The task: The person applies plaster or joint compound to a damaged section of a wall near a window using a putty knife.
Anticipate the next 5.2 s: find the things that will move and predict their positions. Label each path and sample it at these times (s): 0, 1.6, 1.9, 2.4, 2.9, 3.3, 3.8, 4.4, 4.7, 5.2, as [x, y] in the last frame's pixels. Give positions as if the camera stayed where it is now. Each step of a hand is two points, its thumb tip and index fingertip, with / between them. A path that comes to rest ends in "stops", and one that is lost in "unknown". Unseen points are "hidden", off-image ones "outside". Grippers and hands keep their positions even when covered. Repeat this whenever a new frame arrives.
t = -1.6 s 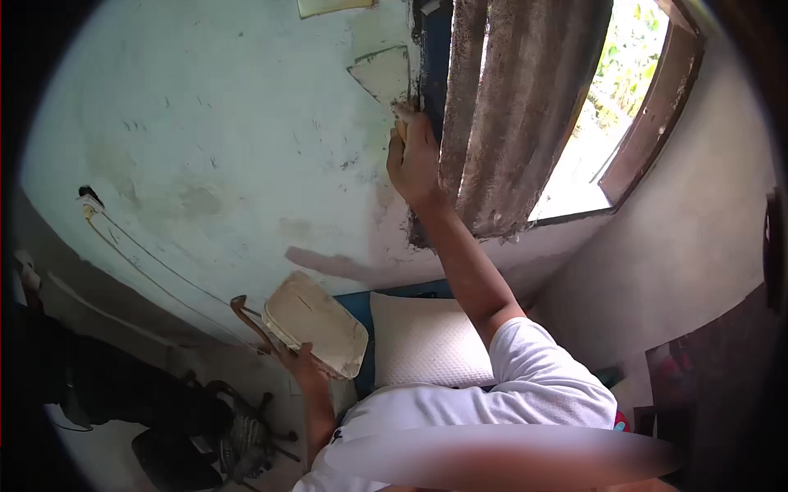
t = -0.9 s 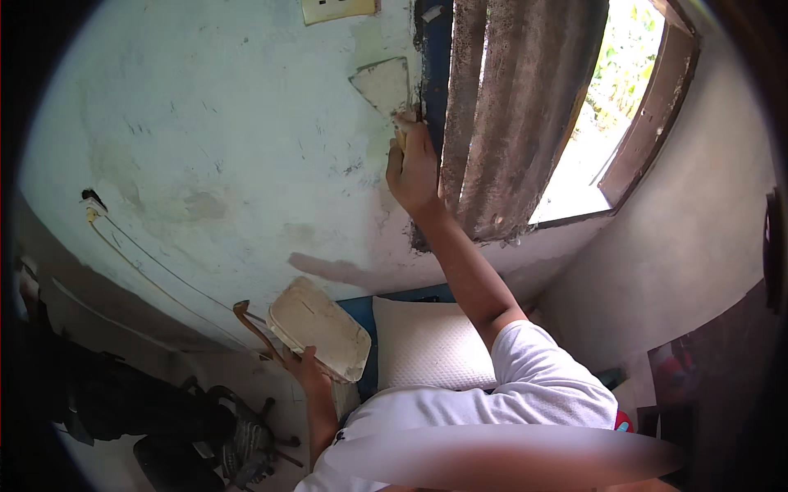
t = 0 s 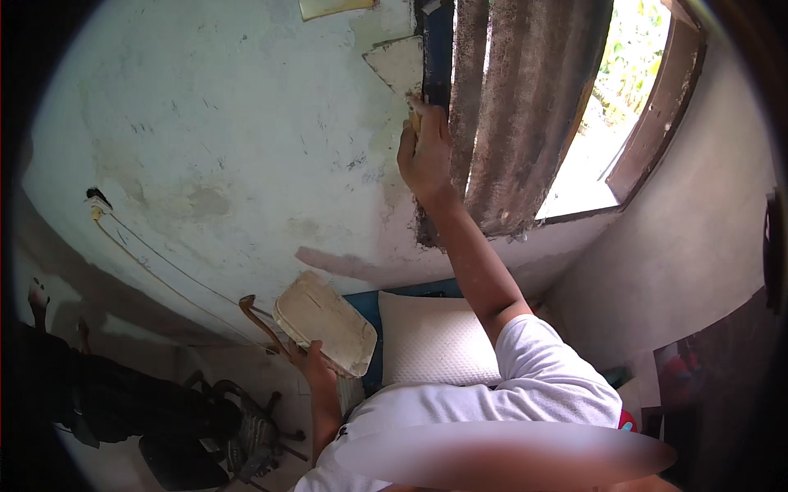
cream plastic plaster tray: [325, 323] [328, 325] [327, 325] [327, 324] [322, 325] [301, 302] [281, 319] [265, 339] [257, 331] [271, 340]
putty knife with wooden handle: [410, 95] [398, 106] [397, 101] [398, 95] [407, 144] [388, 248] [370, 349] [336, 327] [303, 345] [294, 369]
left hand: [318, 344]/[300, 328] [320, 345]/[299, 327] [319, 345]/[297, 327] [320, 343]/[300, 326] [314, 345]/[297, 331] [282, 329]/[272, 313] [239, 345]/[240, 332] [214, 358]/[214, 337] [230, 330]/[222, 320] [250, 334]/[240, 330]
right hand: [413, 129]/[412, 105] [405, 142]/[404, 116] [402, 132]/[402, 107] [404, 127]/[404, 103] [413, 180]/[414, 152] [402, 264]/[388, 246] [394, 350]/[373, 347] [352, 333]/[344, 322] [313, 351]/[312, 343] [298, 369]/[303, 373]

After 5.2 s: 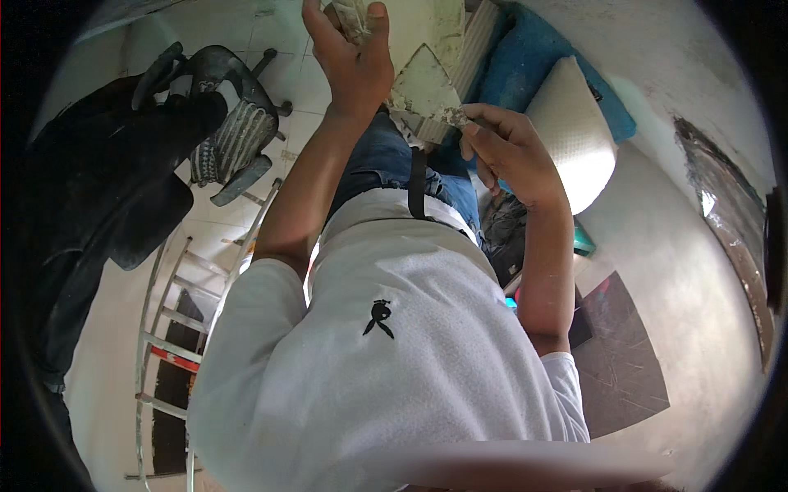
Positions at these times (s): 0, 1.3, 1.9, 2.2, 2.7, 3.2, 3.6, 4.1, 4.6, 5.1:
cream plastic plaster tray: [421, 31] [421, 20] [373, 11] [394, 14] [479, 45] [512, 83] [508, 89] [510, 94] [512, 73] [550, 42]
putty knife with wooden handle: [446, 108] [525, 100] [403, 95] [434, 107] [551, 83] [526, 97] [512, 130] [518, 141] [505, 153] [466, 161]
left hand: [375, 2]/outside [314, 2]/outside [252, 40]/outside [280, 32]/outside [374, 23]/outside [412, 60]/outside [415, 69]/outside [415, 77]/outside [430, 50]/outside [389, 37]/outside
right hand: [469, 128]/[455, 119] [540, 154]/[539, 122] [430, 159]/[417, 111] [462, 175]/[446, 129] [593, 111]/[604, 75] [565, 96]/[576, 73] [547, 133]/[560, 115] [555, 137]/[566, 128] [542, 124]/[561, 117] [491, 145]/[492, 104]

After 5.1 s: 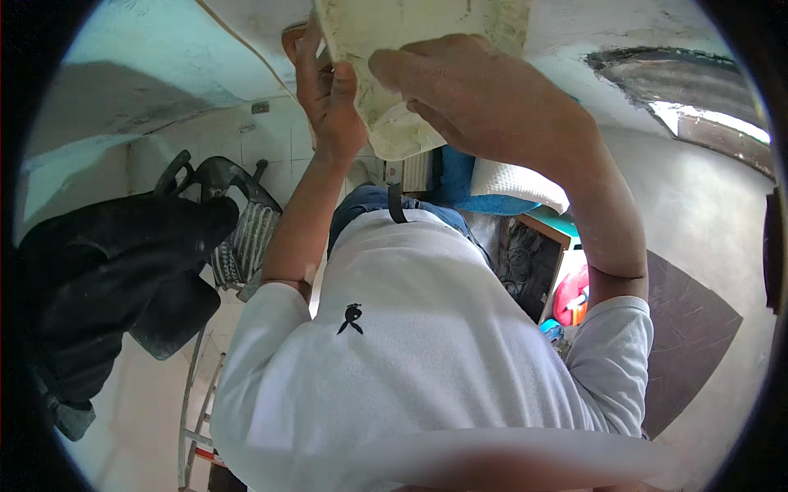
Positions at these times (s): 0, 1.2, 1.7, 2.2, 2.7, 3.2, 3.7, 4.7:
cream plastic plaster tray: [419, 37] [366, 32] [360, 27] [375, 16] [412, 23] [404, 22] [398, 25] [392, 28]
putty knife with wooden handle: [404, 113] [402, 123] [392, 120] [467, 107] [499, 73] [495, 79] [505, 70] [475, 82]
left hand: [341, 68]/[316, 20] [309, 88]/[250, 43] [312, 101]/[242, 60] [334, 93]/[277, 40] [377, 90]/[330, 38] [367, 80]/[317, 30] [350, 72]/[307, 18] [343, 55]/[289, 15]
right hand: [414, 101]/[398, 72] [420, 134]/[432, 110] [416, 140]/[428, 128] [498, 106]/[527, 81] [523, 54]/[538, 41] [522, 54]/[535, 46] [538, 44]/[554, 38] [505, 56]/[525, 36]

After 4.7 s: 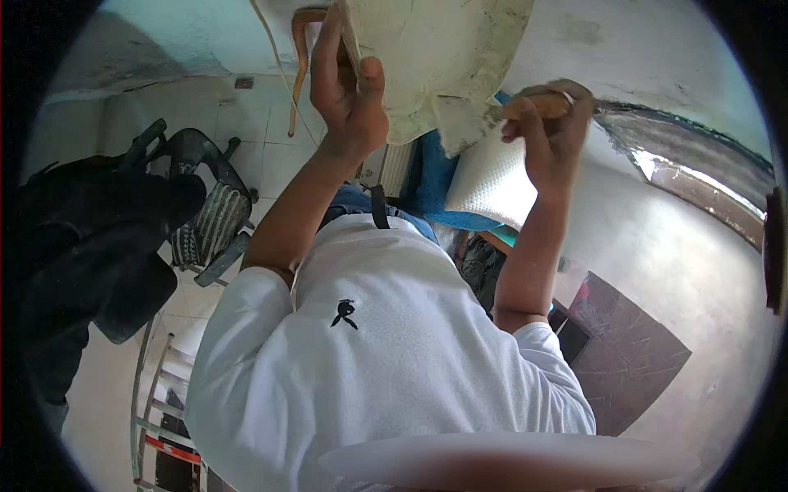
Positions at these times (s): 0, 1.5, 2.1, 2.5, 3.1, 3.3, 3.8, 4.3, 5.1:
cream plastic plaster tray: [433, 52] [374, 55] [347, 60] [339, 52] [320, 47] [331, 51] [333, 66] [335, 64] [338, 52]
putty knife with wooden handle: [486, 117] [511, 105] [522, 110] [470, 88] [479, 80] [442, 101] [397, 134] [418, 101] [487, 119]
left hand: [376, 66]/[329, 5] [263, 45]/[237, 20] [234, 62]/[218, 38] [246, 62]/[226, 40] [235, 69]/[214, 47] [258, 66]/[217, 48] [265, 61]/[232, 41] [268, 56]/[242, 41] [259, 53]/[240, 43]
right hand: [523, 100]/[545, 86] [569, 152]/[574, 144] [569, 157]/[571, 148] [526, 123]/[525, 119] [534, 120]/[543, 114] [491, 128]/[508, 122] [447, 154]/[463, 153] [469, 128]/[479, 124] [524, 156]/[540, 146]

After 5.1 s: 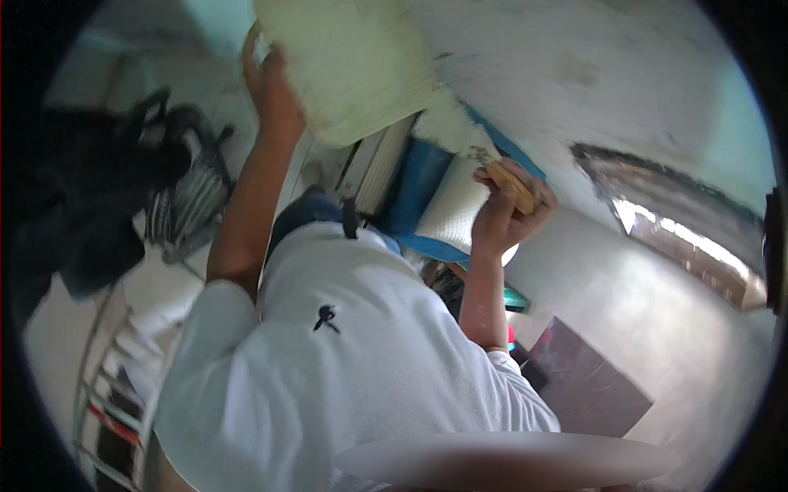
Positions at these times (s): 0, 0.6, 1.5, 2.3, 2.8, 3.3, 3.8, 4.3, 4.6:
cream plastic plaster tray: [347, 59] [386, 117] [433, 188] [478, 202] [480, 193] [432, 162] [431, 160] [428, 159] [423, 159]
putty knife with wooden handle: [473, 145] [490, 170] [499, 195] [474, 228] [465, 224] [524, 179] [576, 148] [588, 133] [583, 136]
left hand: [276, 43]/[262, 30] [336, 108]/[317, 86] [407, 211]/[371, 171] [455, 231]/[410, 180] [459, 214]/[420, 169] [414, 183]/[372, 152] [409, 178]/[371, 153] [404, 178]/[368, 153] [400, 178]/[359, 153]
right hand: [503, 185]/[521, 178] [509, 205]/[504, 191] [503, 214]/[495, 201] [487, 241]/[486, 227] [485, 233]/[476, 220] [532, 200]/[528, 186] [579, 167]/[581, 159] [584, 155]/[589, 145] [580, 158]/[585, 147]

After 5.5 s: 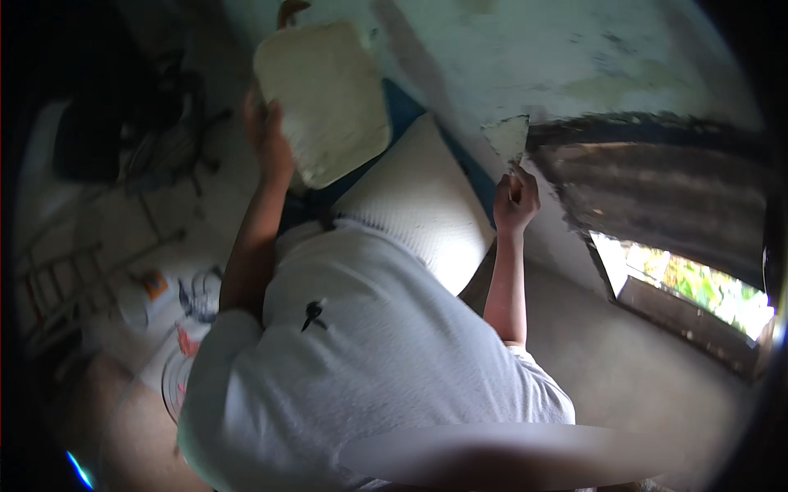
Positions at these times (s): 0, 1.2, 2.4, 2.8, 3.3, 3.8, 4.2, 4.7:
cream plastic plaster tray: [324, 102] [316, 81] [316, 91] [319, 91] [305, 85] [311, 88] stops
putty knife with wooden handle: [511, 154] [407, 181] [348, 155] [355, 158] [455, 125] [534, 121] [546, 115] [547, 133]
left hand: [277, 101]/[259, 85] [243, 85]/[228, 67] [250, 100]/[221, 77] [267, 93]/[245, 72] [257, 98]/[243, 82] [264, 98]/[250, 85] stops
right hand: [510, 179]/[516, 163] [436, 196]/[423, 183] [376, 180]/[363, 155] [380, 176]/[373, 154] [466, 159]/[459, 138] [540, 147]/[539, 134] [552, 143]/[551, 128] [554, 161]/[552, 146]

